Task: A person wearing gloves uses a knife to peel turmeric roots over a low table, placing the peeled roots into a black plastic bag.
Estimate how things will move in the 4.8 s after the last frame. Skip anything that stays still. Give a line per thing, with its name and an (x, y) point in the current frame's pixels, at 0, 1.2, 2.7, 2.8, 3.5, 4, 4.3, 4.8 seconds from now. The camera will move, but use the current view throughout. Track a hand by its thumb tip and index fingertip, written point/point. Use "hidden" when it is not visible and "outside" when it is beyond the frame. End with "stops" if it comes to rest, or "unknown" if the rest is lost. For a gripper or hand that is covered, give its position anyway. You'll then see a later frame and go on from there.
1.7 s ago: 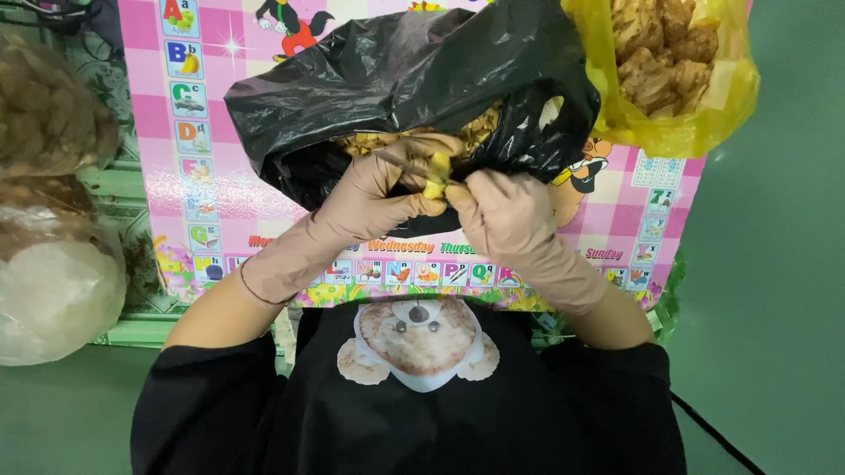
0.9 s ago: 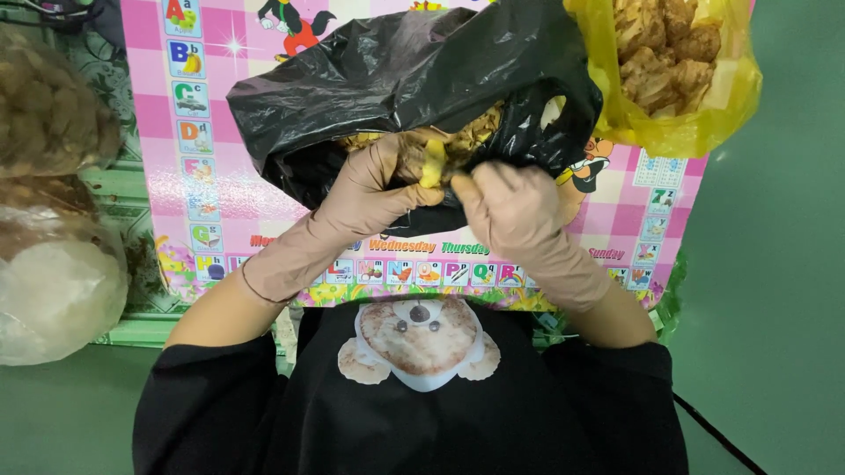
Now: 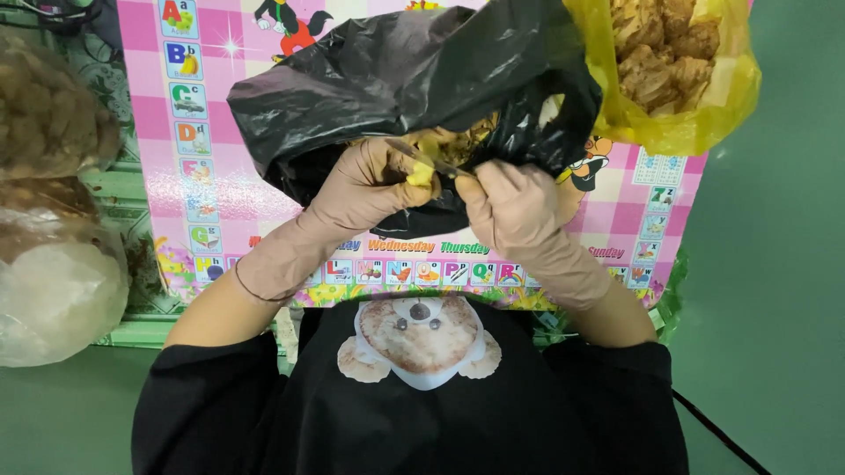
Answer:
knife with orange handle: (456, 172) (456, 178) (458, 163) (472, 156) (464, 169) (476, 159) (480, 150) (452, 189)
left hand: (436, 195)/(431, 161) (434, 208)/(440, 157) (424, 192)/(417, 167) (432, 200)/(425, 156) (434, 209)/(428, 174) (439, 215)/(435, 165) (437, 214)/(435, 158) (446, 201)/(444, 155)
right hand: (458, 174)/(479, 197) (467, 180)/(485, 204) (471, 166)/(495, 196) (479, 159)/(499, 188) (468, 169)/(495, 192) (481, 164)/(504, 189) (486, 158)/(506, 179) (458, 184)/(487, 210)

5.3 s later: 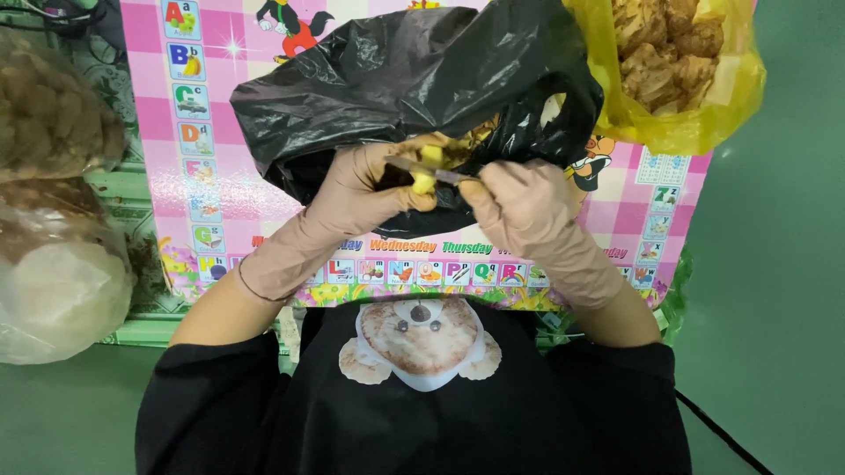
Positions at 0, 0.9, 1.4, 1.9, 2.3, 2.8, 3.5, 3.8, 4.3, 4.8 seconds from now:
knife with orange handle: (459, 178) (523, 160) (532, 133) (647, 25) outside outside (484, 113) (439, 135) (450, 126) (427, 117)
peeled yellow turmeric piece: (426, 170) (384, 118) (414, 150) (413, 50) outside outside hidden hidden hidden hidden
black plastic bag: (420, 112) (420, 112) (420, 112) (432, 113) (435, 107) (438, 102) (406, 101) stops
left hand: (442, 204)/(432, 180) (402, 151)/(384, 135) (429, 188)/(414, 122) (429, 115)/(419, 6) outside (438, 5)/(461, 0) outside unknown
right hand: (464, 182)/(490, 200) (553, 169)/(557, 219) (541, 145)/(541, 144) (521, 45)/(535, 42) outside outside (497, 119)/(481, 75) (472, 169)/(441, 146) (498, 163)/(472, 141) (546, 127)/(499, 74)

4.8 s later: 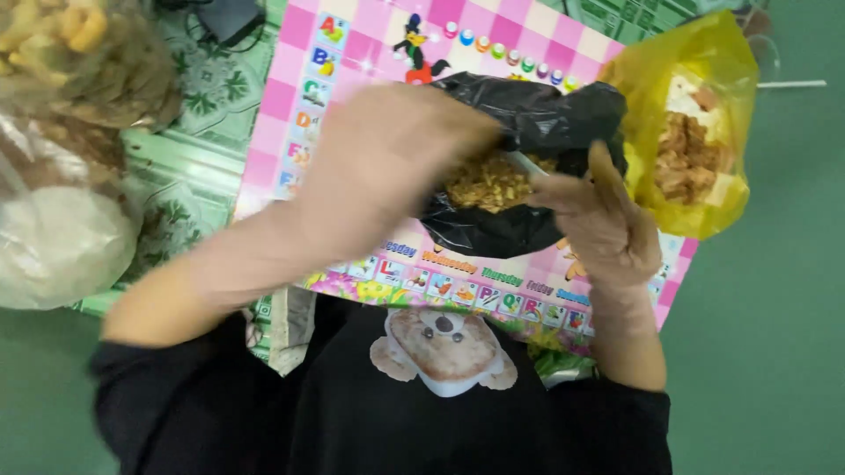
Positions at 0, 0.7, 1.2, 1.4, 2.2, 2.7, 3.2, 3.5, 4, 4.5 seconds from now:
knife with orange handle: (540, 177) (620, 206) (620, 206) (620, 206) (620, 206) (620, 206) (620, 206) (620, 206) hidden hidden
left hand: (456, 157)/(480, 117) (633, 288)/(567, 233) (640, 269)/(626, 254) (645, 268)/(615, 246) (656, 187)/(667, 104) (651, 207)/(695, 104) (650, 257)/(686, 46) (643, 277)/(741, 148) (646, 275)/(721, 182) (665, 219)/(682, 247)
right hand: (619, 206)/(591, 164) (606, 191)/(738, 121) (680, 167)/outside (744, 168)/outside (541, 248)/(552, 244) (558, 254)/(562, 237) (540, 283)/(545, 276) (712, 226)/(650, 215) (637, 209)/(636, 233) (639, 218)/(649, 204)

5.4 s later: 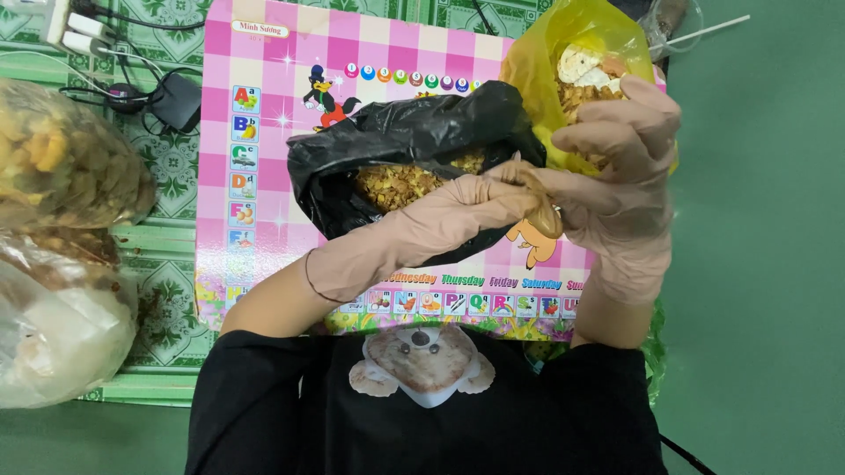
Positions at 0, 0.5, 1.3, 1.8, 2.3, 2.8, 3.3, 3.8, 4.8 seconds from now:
left hand: (522, 213)/(542, 223) (470, 181)/(510, 211) (444, 177)/(493, 214) (426, 215)/(461, 274) (440, 170)/(490, 197) (447, 214)/(491, 268) (508, 303)/(542, 293) (506, 304)/(532, 295) (452, 406)/(526, 330)
right hand: (519, 169)/(532, 180) (486, 204)/(474, 179) (469, 210)/(490, 190) (449, 228)/(439, 201) (491, 203)/(491, 201) (499, 221)/(466, 215) (465, 242)/(447, 167) (463, 228)/(467, 173) (530, 155)/(534, 98)

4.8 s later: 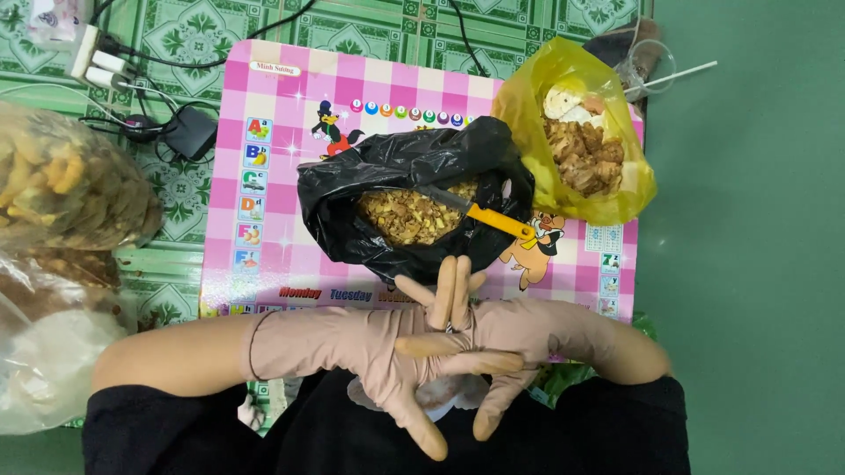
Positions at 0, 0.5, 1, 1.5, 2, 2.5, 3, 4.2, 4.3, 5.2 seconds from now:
knife with orange handle: (474, 211) (474, 211) (471, 221) (492, 221) (519, 218) (511, 214) (511, 201) (452, 306) (450, 302) (481, 291)
black plastic bag: (415, 198) (415, 198) (404, 215) (415, 205) (444, 222) (446, 222) (454, 212) (414, 225) (411, 223) (395, 225)
left hand: (446, 437)/(516, 360) (475, 304)/(506, 236) (406, 225)/(402, 206) (401, 199)/(414, 185) (448, 286)/(439, 223) (466, 277)/(446, 223) (443, 238)/(427, 223) (375, 287)/(388, 224) (369, 295)/(387, 230) (405, 263)/(413, 242)
right hand: (515, 194)/(516, 144) (503, 248)/(493, 194) (486, 247)/(469, 194) (487, 245)/(486, 196) (507, 228)/(507, 196) (502, 222)/(498, 190) (498, 202)/(496, 176) (466, 322)/(437, 299) (471, 326)/(440, 298) (505, 318)/(483, 276)

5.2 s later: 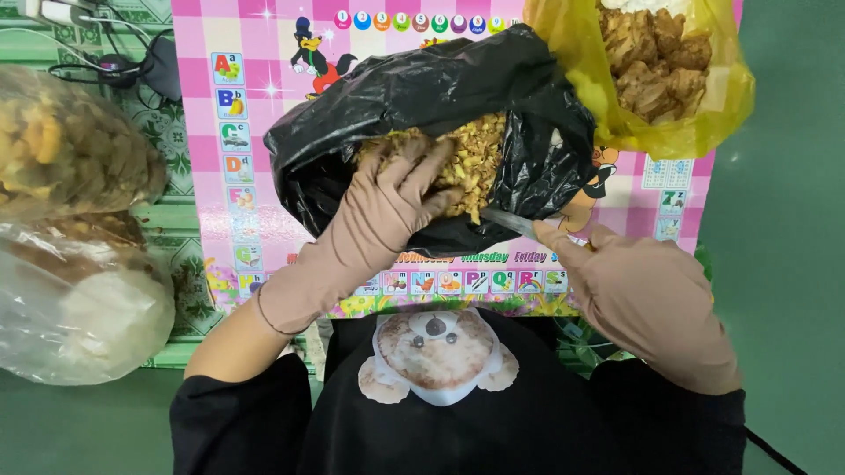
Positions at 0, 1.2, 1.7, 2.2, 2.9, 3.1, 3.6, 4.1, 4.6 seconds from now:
knife with orange handle: (548, 235) (551, 182) (540, 186) (534, 186) (524, 185) (528, 185) (522, 183) (565, 156) (536, 186)
black plastic bag: (433, 142) (433, 142) (433, 142) (433, 142) (433, 142) (433, 142) (433, 142) (433, 142) (461, 142)
yellow plastic bag of roots: (644, 69) (704, 60) (685, 62) (668, 63) (698, 65) (690, 63) (686, 56) stops
handful of unpeeled turmeric roots: hidden hidden hidden hidden (708, 4) (693, 4) outside (473, 175) (431, 132)
left hand: (443, 200)/(454, 170) (591, 50)/(618, 21) unknown
right hand: (579, 268)/(550, 213) (552, 189)/(546, 148) (542, 192)/(537, 156) (537, 192)/(530, 156) (530, 191)/(519, 156) (531, 191)/(523, 157) (528, 189)/(520, 151) (558, 170)/(558, 123) (550, 211)/(538, 134)

